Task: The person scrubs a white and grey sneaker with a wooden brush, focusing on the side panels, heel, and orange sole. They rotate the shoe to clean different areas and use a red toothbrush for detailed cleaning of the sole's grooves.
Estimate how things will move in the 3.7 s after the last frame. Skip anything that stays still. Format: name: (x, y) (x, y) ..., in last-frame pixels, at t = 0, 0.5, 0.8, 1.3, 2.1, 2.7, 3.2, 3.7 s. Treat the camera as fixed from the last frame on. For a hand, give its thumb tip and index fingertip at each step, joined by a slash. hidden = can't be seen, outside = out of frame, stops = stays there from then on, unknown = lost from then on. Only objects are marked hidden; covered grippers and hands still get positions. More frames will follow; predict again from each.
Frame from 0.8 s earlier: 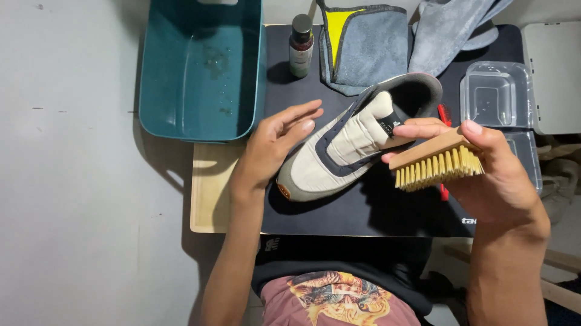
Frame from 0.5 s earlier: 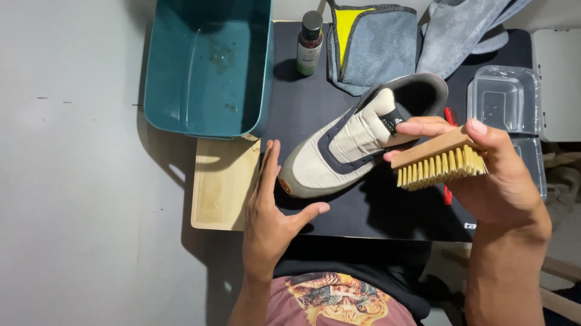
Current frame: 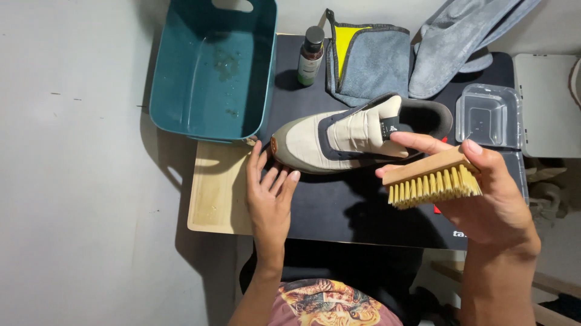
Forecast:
white and grey sneaker: (359, 136) (359, 135) (359, 146) (366, 162) (358, 172) stops
wooden brush with yellow bristles: (431, 177) (427, 202) (420, 246) (477, 273) (459, 202) (550, 174) (507, 182) (504, 181)
left hand: (295, 172)/(259, 144) (310, 178)/(277, 151) (306, 162)/(290, 132) (384, 227)/(331, 152) (313, 190)/(342, 149) (341, 177)/(344, 137) (326, 187)/(342, 142) (325, 187)/(341, 142)
right hand: (467, 140)/(395, 140) (431, 186)/(403, 167) (413, 236)/(386, 197) (523, 269)/(438, 230) (509, 180)/(441, 175) outside/(556, 161) (477, 188)/(503, 170) (480, 195)/(502, 163)

